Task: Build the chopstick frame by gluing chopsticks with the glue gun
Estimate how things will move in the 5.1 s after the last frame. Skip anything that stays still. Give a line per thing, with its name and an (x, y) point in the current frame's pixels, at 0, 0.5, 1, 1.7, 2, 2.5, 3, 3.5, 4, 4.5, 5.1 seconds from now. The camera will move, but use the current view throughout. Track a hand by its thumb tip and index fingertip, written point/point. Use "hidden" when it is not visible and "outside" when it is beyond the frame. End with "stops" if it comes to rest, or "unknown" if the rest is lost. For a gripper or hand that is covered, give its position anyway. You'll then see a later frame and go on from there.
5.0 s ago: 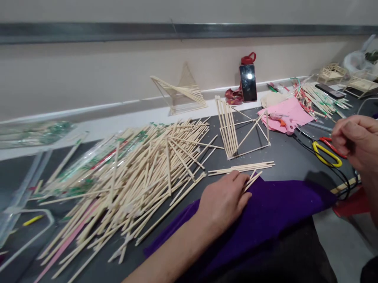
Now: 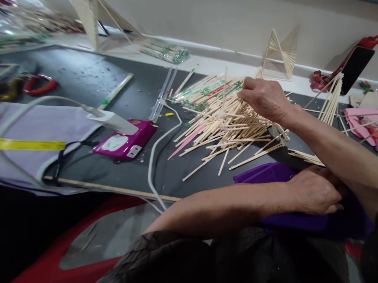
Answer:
pair of glue-tipped wooden chopsticks: (233, 106) (220, 61) (252, 53) (297, 107) (288, 119) (298, 143) (315, 138) (312, 138) (333, 132) (321, 132) (315, 128)
glued chopstick frame piece: (248, 124) (234, 100) (254, 97) (283, 119) (277, 124) (251, 120) (250, 106) (264, 114) stops
left hand: (341, 206)/(342, 194) (342, 206)/(345, 196) (353, 175)/(346, 169) (262, 69)/(292, 79) (270, 76)/(278, 77) (265, 95)/(263, 103) (273, 105)/(266, 111) (322, 126)/(316, 130) (339, 121)/(333, 125) (337, 130)/(325, 133) (336, 135)/(327, 136)
right hand: (248, 96)/(246, 100) (244, 56)/(241, 61) (290, 72)/(284, 75) (319, 124)/(317, 131) (312, 142)/(312, 149) (317, 155)/(318, 168) (318, 141)/(309, 150) (318, 146)/(315, 158) (347, 133)/(328, 141) (334, 142)/(331, 151) (331, 146)/(332, 154)

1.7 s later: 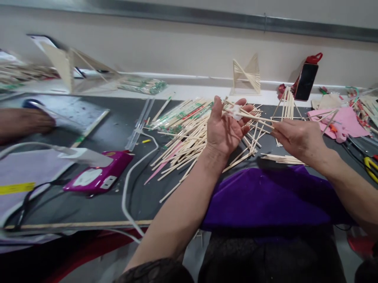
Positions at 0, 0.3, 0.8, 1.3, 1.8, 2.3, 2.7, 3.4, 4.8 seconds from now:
pair of glue-tipped wooden chopsticks: (254, 118) (251, 129) (264, 148) (276, 141) (272, 142) (286, 134) (280, 135) (274, 133) (272, 126)
glued chopstick frame piece: (247, 130) (243, 134) (223, 135) (215, 123) (229, 129) stops
left hand: (216, 94)/(245, 97) (226, 97)/(237, 96) (231, 111)/(231, 118) (237, 119)/(234, 125) (276, 131)/(275, 135) (287, 124)/(285, 128) (291, 132)/(284, 135) (290, 136)/(285, 138) (294, 142)/(290, 144)
right hand: (274, 130)/(277, 135) (275, 145)/(279, 151) (276, 156)/(281, 167) (278, 143)/(274, 152) (278, 148)/(278, 159) (295, 133)/(287, 142) (292, 141)/(293, 150) (289, 146)/(293, 152) (291, 151)/(290, 154)

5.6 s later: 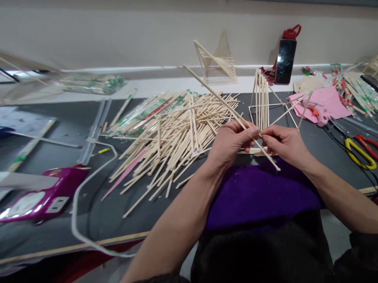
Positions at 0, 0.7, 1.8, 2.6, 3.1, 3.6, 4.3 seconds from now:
pair of glue-tipped wooden chopsticks: (235, 117) (239, 114) (239, 114) (239, 118) (261, 122) (249, 118) (253, 119)
left hand: (264, 129)/(256, 132) (266, 133)/(260, 136) (259, 123)/(252, 129) (260, 123)/(255, 126) (219, 105)/(224, 112) (266, 132)/(261, 137) (269, 135)/(265, 141)
right hand: (263, 138)/(259, 140) (264, 142)/(260, 144) (260, 141)/(256, 142) (258, 145)/(262, 149) (270, 138)/(270, 142) (264, 138)/(260, 143) (265, 141)/(269, 147)

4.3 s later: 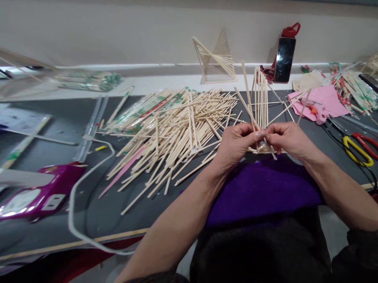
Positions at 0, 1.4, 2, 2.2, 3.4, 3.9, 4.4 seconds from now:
pair of glue-tipped wooden chopsticks: (252, 116) (244, 119) (246, 115) (246, 114) (244, 119) (242, 117) (248, 123)
left hand: (268, 132)/(264, 139) (252, 121)/(254, 121) (262, 128)/(258, 130) (266, 131)/(255, 137) (260, 127)/(258, 129) (253, 122)/(251, 127) (263, 131)/(255, 136)
right hand: (264, 139)/(268, 144) (265, 124)/(272, 134) (255, 136)/(265, 142) (258, 136)/(265, 145) (269, 135)/(271, 139) (272, 129)/(275, 132) (261, 138)/(262, 141)

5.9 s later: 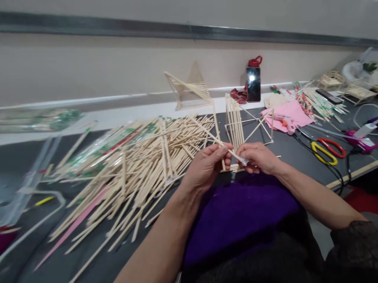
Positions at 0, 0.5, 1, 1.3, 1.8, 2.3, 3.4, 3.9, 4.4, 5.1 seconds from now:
pair of glue-tipped wooden chopsticks: (219, 141) (220, 142) (218, 144) (220, 146) (223, 147) (217, 143) (215, 145) (211, 142) (232, 144) (218, 146)
left hand: (233, 148)/(231, 150) (237, 149)/(233, 151) (233, 148)/(228, 153) (234, 149)/(229, 158) (238, 153)/(233, 160) (229, 147)/(231, 149) (231, 142)/(232, 148) (228, 144)/(227, 148) (239, 158)/(240, 166) (228, 144)/(229, 151)
right hand: (240, 159)/(238, 162) (237, 157)/(237, 165) (233, 157)/(237, 167) (234, 159)/(235, 166) (237, 163)/(243, 168) (242, 157)/(237, 157) (233, 164)/(237, 161) (237, 156)/(234, 160) (241, 167)/(243, 171) (238, 167)/(233, 169)

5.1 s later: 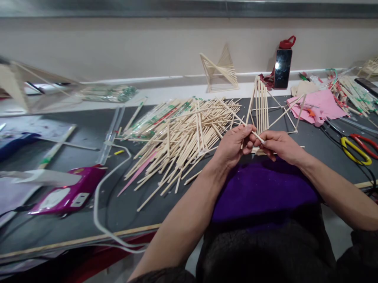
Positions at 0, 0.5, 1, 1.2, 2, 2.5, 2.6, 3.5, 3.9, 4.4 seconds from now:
left hand: (255, 125)/(255, 131) (259, 129)/(256, 133) (261, 132)/(256, 137) (258, 129)/(254, 134) (259, 129)/(255, 134) (261, 131)/(255, 138) (262, 131)/(256, 138) (259, 129)/(254, 136) (261, 131)/(255, 139) (262, 132)/(259, 137)
right hand: (263, 147)/(257, 148) (259, 140)/(261, 147) (259, 144)/(263, 151) (259, 141)/(257, 148) (261, 147)/(258, 152) (259, 147)/(257, 153) (261, 148)/(258, 153) (261, 148)/(257, 153) (261, 151)/(258, 155) (264, 151)/(259, 152)

